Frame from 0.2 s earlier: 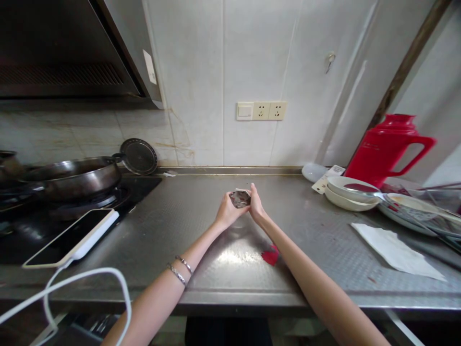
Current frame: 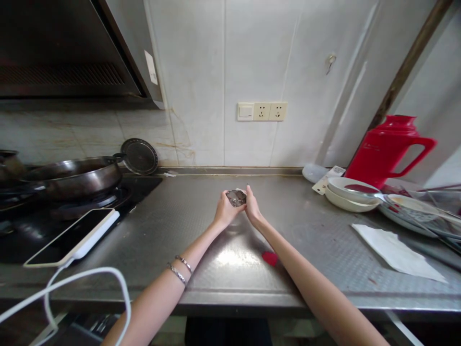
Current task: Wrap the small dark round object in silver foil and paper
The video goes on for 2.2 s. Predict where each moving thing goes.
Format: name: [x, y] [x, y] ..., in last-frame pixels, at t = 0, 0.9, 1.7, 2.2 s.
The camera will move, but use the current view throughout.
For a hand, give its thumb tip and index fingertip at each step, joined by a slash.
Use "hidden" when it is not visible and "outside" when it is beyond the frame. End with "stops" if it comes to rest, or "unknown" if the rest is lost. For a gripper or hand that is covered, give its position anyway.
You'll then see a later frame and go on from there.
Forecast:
small dark round object with silver rim: [236, 197] [242, 197] [228, 192] [226, 190]
left hand: [246, 206]/[230, 191] [250, 207]/[240, 192] [238, 196]/[222, 186] [235, 193]/[223, 185]
right hand: [246, 186]/[234, 191] [253, 182]/[235, 191] [237, 194]/[232, 195] [248, 192]/[246, 192]

